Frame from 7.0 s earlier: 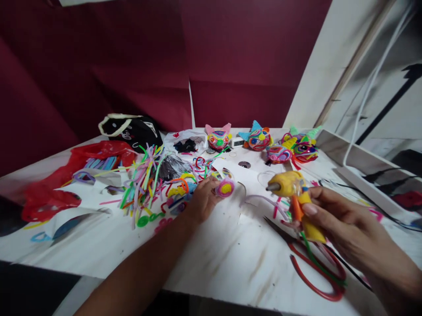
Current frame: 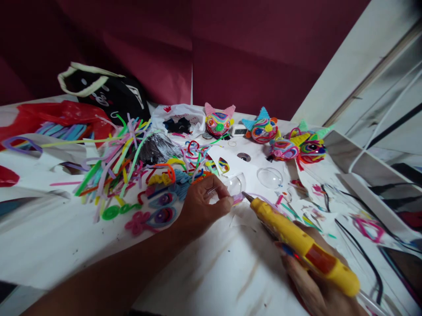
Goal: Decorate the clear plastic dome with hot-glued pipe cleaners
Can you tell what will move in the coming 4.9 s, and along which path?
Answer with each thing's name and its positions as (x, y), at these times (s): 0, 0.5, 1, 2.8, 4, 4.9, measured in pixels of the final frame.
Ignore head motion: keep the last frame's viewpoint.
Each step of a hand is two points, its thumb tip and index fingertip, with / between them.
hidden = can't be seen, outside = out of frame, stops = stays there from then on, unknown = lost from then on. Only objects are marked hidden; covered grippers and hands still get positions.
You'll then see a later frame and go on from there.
clear plastic dome with pink and yellow coil: (233, 188) (234, 188) (234, 188) (234, 187) (233, 189) (210, 172)
yellow hot glue gun: hidden hidden (297, 242) hidden (302, 228) (246, 244)
left hand: (231, 200)/(223, 199) (231, 199)/(222, 199) (231, 200)/(224, 200) (229, 197)/(221, 197) (227, 193)/(220, 194) (208, 171)/(200, 173)

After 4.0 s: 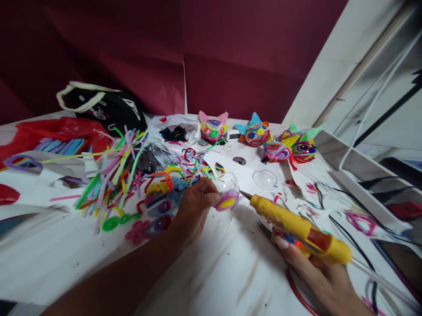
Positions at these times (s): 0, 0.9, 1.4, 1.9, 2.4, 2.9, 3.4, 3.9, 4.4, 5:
clear plastic dome with pink and yellow coil: (228, 193) (205, 178) (200, 175) (207, 179) (211, 181) (215, 184) (221, 191) stops
yellow hot glue gun: (293, 226) (242, 243) (218, 219) (216, 223) stops
lavender pipe cleaner: (255, 200) (255, 200) (252, 200) (249, 201) (243, 199) (262, 186) (255, 196) (242, 196) (242, 196) (246, 194)
left hand: (222, 197)/(216, 198) (203, 178)/(195, 180) (197, 175)/(190, 175) (204, 178)/(197, 180) (208, 182)/(202, 183) (211, 184)/(205, 187) (218, 193)/(211, 195) (219, 195)/(215, 196) (222, 198)/(215, 198) (222, 201)/(216, 199)
right hand: (280, 245)/(272, 233) (244, 269)/(245, 249) (220, 237)/(222, 224) (253, 199)/(250, 201) (249, 200)/(245, 203) (267, 184)/(271, 187) (266, 198)/(257, 189) (242, 195)/(246, 194) (236, 196)/(241, 195) (230, 202)/(241, 198)

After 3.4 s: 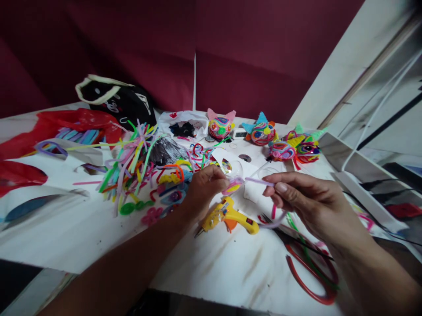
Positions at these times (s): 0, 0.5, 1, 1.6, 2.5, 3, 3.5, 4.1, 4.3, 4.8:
lavender pipe cleaner: (267, 183) (256, 184) (256, 184) (261, 182) (259, 183) (258, 183) (267, 212) (268, 207) (266, 205) (263, 202)
left hand: (229, 183)/(223, 184) (231, 185)/(226, 186) (233, 187)/(226, 187) (233, 190)/(227, 188) (233, 190)/(228, 189) (236, 190)/(226, 189) (234, 186)/(224, 189) (232, 184)/(223, 187) (230, 182)/(222, 187) (230, 179)/(219, 185)
right hand: (276, 187)/(267, 179) (253, 184)/(255, 184) (247, 186)/(250, 185) (241, 190)/(251, 188) (237, 190)/(248, 187) (234, 190)/(248, 189) (238, 184)/(245, 185) (240, 182)/(248, 185) (238, 182)/(251, 185) (239, 176)/(245, 182)

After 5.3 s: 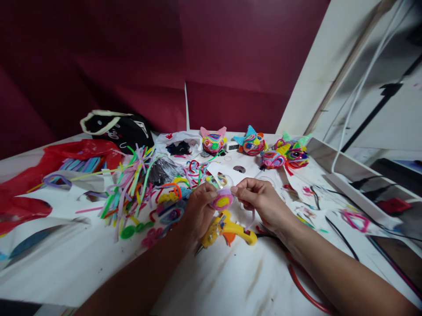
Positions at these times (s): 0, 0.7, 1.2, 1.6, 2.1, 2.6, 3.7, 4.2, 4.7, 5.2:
clear plastic dome with pink and yellow coil: (223, 197) (220, 196) (222, 195) (224, 195) (227, 197) (227, 206) (223, 205) (222, 202) stops
lavender pipe cleaner: (253, 214) (248, 220) (249, 221) (249, 220) (251, 219) (255, 222) (255, 220) (236, 203) (236, 205) (235, 207)
left hand: (219, 193)/(213, 198) (214, 192)/(210, 193) (217, 190)/(213, 191) (218, 189)/(213, 190) (216, 189)/(215, 190) (226, 199)/(222, 197) (225, 202)/(217, 198) (224, 199)/(214, 196) stops
right hand: (230, 191)/(237, 196) (226, 187)/(229, 188) (228, 186)/(234, 191) (230, 186)/(238, 189) (233, 187)/(239, 190) (229, 200)/(238, 194) (228, 199)/(235, 189) (227, 195)/(238, 198) stops

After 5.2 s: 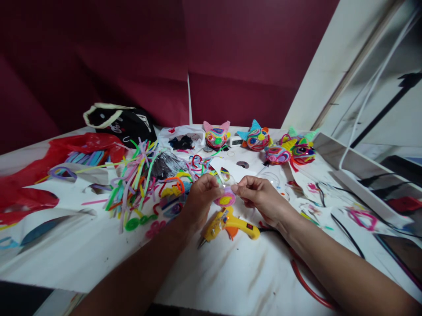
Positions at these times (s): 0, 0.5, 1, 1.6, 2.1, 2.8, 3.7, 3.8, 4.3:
clear plastic dome with pink and yellow coil: (225, 194) (225, 193) (224, 193) (224, 192) (223, 192) (225, 192) (232, 200) (233, 202) (231, 209)
lavender pipe cleaner: (239, 202) (241, 203) (249, 204) (248, 208) (246, 207) (246, 206) (256, 212) (256, 213) hidden
left hand: (226, 191)/(216, 188) (224, 189)/(215, 187) (223, 187)/(213, 187) (221, 187)/(211, 186) (219, 186)/(211, 187) (221, 184)/(212, 188) (231, 193)/(226, 189) (233, 197)/(227, 192) (234, 208)/(228, 203)
right hand: (229, 189)/(241, 193) (229, 189)/(241, 193) (231, 190)/(239, 193) (232, 191)/(240, 187) (231, 186)/(232, 185) (232, 186)/(238, 190) (237, 197)/(243, 193) (236, 200)/(243, 195) (231, 212)/(239, 200)

